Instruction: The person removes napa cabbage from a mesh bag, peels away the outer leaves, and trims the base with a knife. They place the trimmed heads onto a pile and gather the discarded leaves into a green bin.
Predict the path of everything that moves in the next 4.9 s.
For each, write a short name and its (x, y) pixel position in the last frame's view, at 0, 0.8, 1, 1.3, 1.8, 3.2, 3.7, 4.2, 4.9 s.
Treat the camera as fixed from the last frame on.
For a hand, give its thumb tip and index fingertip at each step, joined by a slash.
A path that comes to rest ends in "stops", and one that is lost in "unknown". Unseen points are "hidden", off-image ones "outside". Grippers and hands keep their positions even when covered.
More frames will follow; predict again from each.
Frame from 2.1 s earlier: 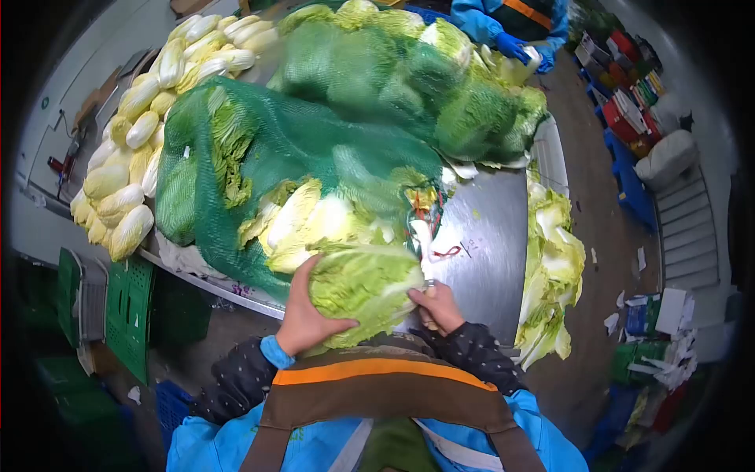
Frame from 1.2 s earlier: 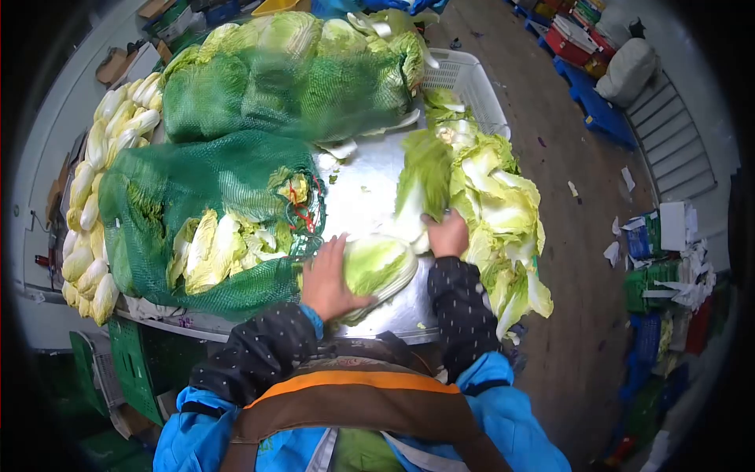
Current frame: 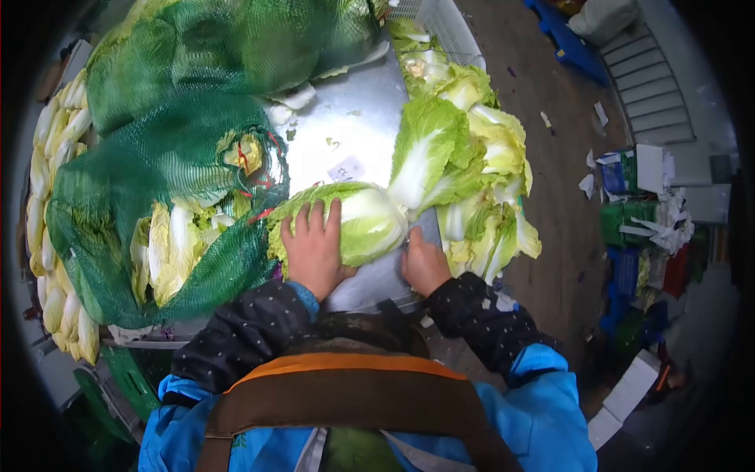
napa cabbage head: (342, 225) (316, 144) (281, 154) (325, 243) (333, 294) (317, 242) (311, 222) (295, 219) (327, 220)
curved knife with wooden handle: (413, 231) (407, 220) (436, 219) (395, 201) (406, 217) hidden (344, 290) (391, 204) (352, 312)
left hand: (353, 269)/(335, 204) (316, 157)/(296, 120) (268, 155)/(282, 155) (304, 292)/(293, 208) (339, 292)/(309, 245) (234, 288)/(224, 240) (243, 288)/(225, 246) (276, 308)/(272, 233) (236, 258)/(256, 229)
right hand: (406, 253)/(414, 243) (408, 240)/(412, 231) (433, 232)/(442, 224) (380, 256)/(378, 223) (378, 236)/(383, 219) (348, 290)/(314, 227) (336, 252)/(317, 217) (344, 281)/(334, 208) (362, 266)/(326, 223)

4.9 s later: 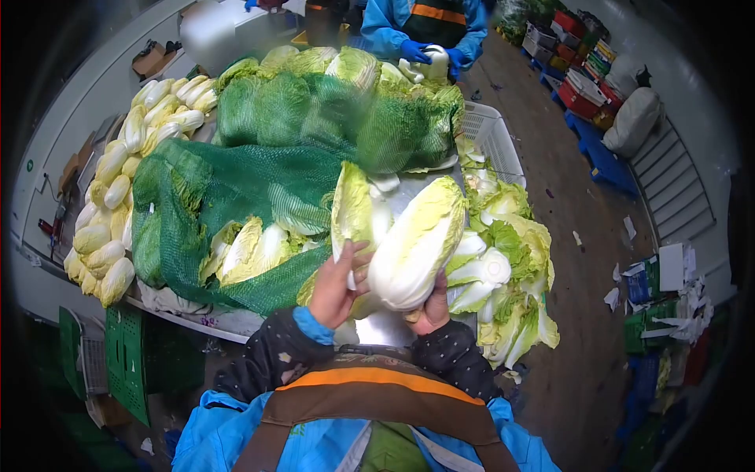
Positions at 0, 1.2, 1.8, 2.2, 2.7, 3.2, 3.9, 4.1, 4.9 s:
napa cabbage head: (416, 245) (377, 260) (356, 238) (348, 249) (352, 255) (371, 258) (354, 260) (362, 268) (126, 237)
curved knife with wooden handle: (415, 314) (400, 311) (388, 265) (358, 269) (346, 291) (344, 303) (341, 317) (322, 301) (256, 237)
left hand: (355, 248)/(363, 243) (346, 261)/(343, 256) (353, 288)/(308, 240) (323, 295)/(290, 238) (290, 280)/(294, 263) (276, 277)/(297, 256) (295, 286)/(284, 260) (270, 269)/(282, 269) (99, 246)/(108, 243)
right hand: (435, 272)/(410, 253) (397, 296)/(376, 267) (363, 275)/(366, 258) (336, 271)/(338, 261) (327, 281)/(339, 253) (369, 281)/(344, 253) (325, 298)/(340, 261) (342, 301)/(337, 266) (244, 268)/(252, 260)

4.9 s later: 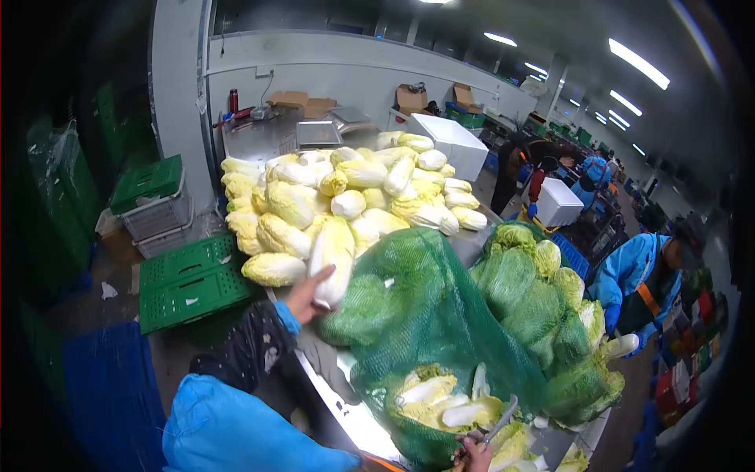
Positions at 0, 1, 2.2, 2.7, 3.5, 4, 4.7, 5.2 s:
napa cabbage head: (357, 312) (382, 318) (369, 307) (369, 307) (371, 360) (374, 377) outside outside
curved knife with wooden handle: (493, 430) (456, 439) (399, 332) (393, 338) (444, 358) (411, 415) outside outside
green mesh bag: (431, 330) (431, 330) (407, 316) (395, 328) (404, 319) (417, 334) stops
left hand: (332, 267)/(333, 266) (346, 331)/(347, 323) (328, 306)/(325, 277) (312, 318)/(318, 298) (373, 354)/(360, 323) (382, 351)/(375, 334) outside outside/(539, 465)
right hand: (465, 441)/(468, 436) (445, 437)/(443, 436) (379, 330)/(378, 328) (377, 338)/(371, 338) (428, 366)/(424, 362) (403, 413)/(391, 423) outside outside

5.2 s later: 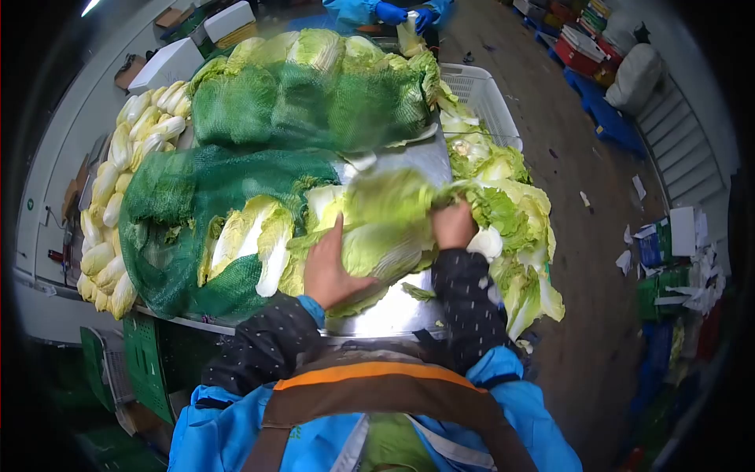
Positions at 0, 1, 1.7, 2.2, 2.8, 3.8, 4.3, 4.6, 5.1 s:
napa cabbage head: (372, 245) (373, 251) (371, 250) (369, 201) (362, 230) (352, 277) (336, 257) (340, 247) (331, 238)
curved knife with wooden handle: (421, 245) (432, 263) (428, 266) (425, 264) (415, 194) (394, 221) (359, 208) (378, 223) (358, 201)
left hand: (365, 275)/(340, 218) (374, 284)/(362, 234) (374, 281)/(362, 236) (355, 201)/(354, 183) (351, 265)/(321, 219) (320, 246)/(323, 236) (320, 230)/(323, 219) (315, 237)/(313, 220) (318, 269)/(310, 209)
right hand: (426, 210)/(446, 207) (433, 280)/(435, 266) (425, 282)/(426, 275) (427, 272)/(429, 268) (383, 221)/(397, 204) (372, 226)/(385, 214) (344, 223)/(366, 208) (354, 220)/(371, 205) (338, 233)/(342, 203)

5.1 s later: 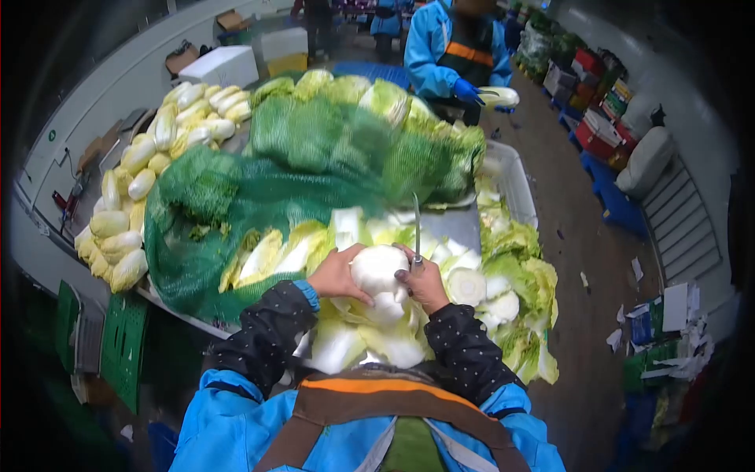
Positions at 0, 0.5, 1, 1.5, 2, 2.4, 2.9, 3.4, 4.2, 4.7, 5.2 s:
napa cabbage head: (380, 276) (367, 194) (363, 189) (340, 324) (374, 350) (379, 360) (373, 361) (395, 317) (397, 342) (397, 311) (414, 280)
curved knife with wooden handle: (416, 248) (434, 235) (358, 253) (477, 306) (408, 359) (420, 356) (478, 335) (433, 302) (442, 288) (432, 303) (461, 292)
left hand: (370, 300)/(370, 246) (335, 169)/(357, 158) (329, 179)/(334, 170) (334, 318)/(331, 274) (378, 374)/(376, 317) (386, 384)/(386, 328) (377, 384)/(376, 325) (404, 303)/(395, 268) (405, 333)/(406, 303) (395, 334)/(393, 285) (427, 315)/(413, 260)
right hand: (395, 272)/(400, 246) (390, 255)/(428, 211) (369, 257)/(378, 231) (464, 317)/(462, 303) (428, 358)/(432, 356) (439, 357)/(440, 354) (452, 349)/(445, 341) (400, 323)/(410, 302) (414, 305)/(434, 293) (399, 331)/(422, 297) (428, 312)/(449, 256)

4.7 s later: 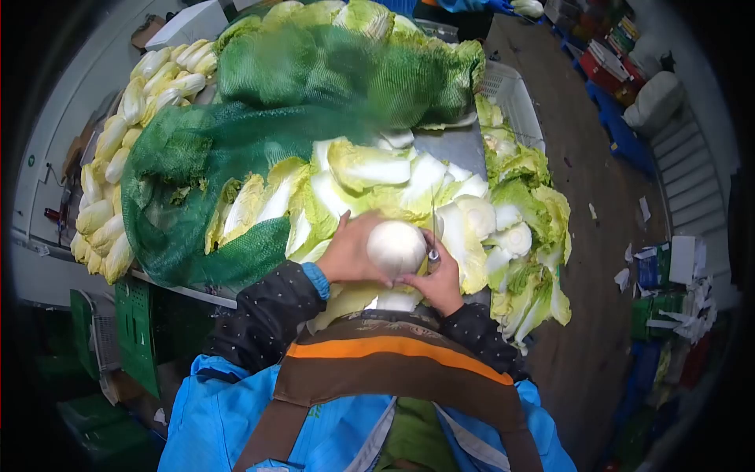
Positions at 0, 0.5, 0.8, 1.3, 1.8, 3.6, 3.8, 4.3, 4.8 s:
napa cabbage head: (395, 250) (409, 215) (399, 225) (325, 177) (279, 205) (86, 219) (86, 219) hidden hidden
curved knife with wooden handle: (433, 242) (467, 234) (480, 247) (477, 205) (336, 204) hidden hidden (310, 284) (415, 285)
bunch of loose cabbage leaves: (389, 195) (389, 195) (389, 195) (389, 195) (389, 195) (389, 195) (389, 195) (309, 219) (465, 220)
left hand: (392, 281)/(385, 222) (423, 265)/(401, 193) (414, 275)/(393, 200) (268, 149)/(307, 143) (249, 246)/(261, 216) (66, 229)/(58, 210) (68, 282)/(57, 261) (241, 199)/(244, 160) (406, 243)/(405, 199)
right hand: (396, 278)/(421, 234) (425, 261)/(448, 186) (434, 254)/(448, 198) (437, 233)/(452, 190) (320, 249)/(311, 205) (325, 249)/(325, 234) (302, 237)/(310, 225) (282, 289)/(300, 265) (406, 292)/(414, 271)

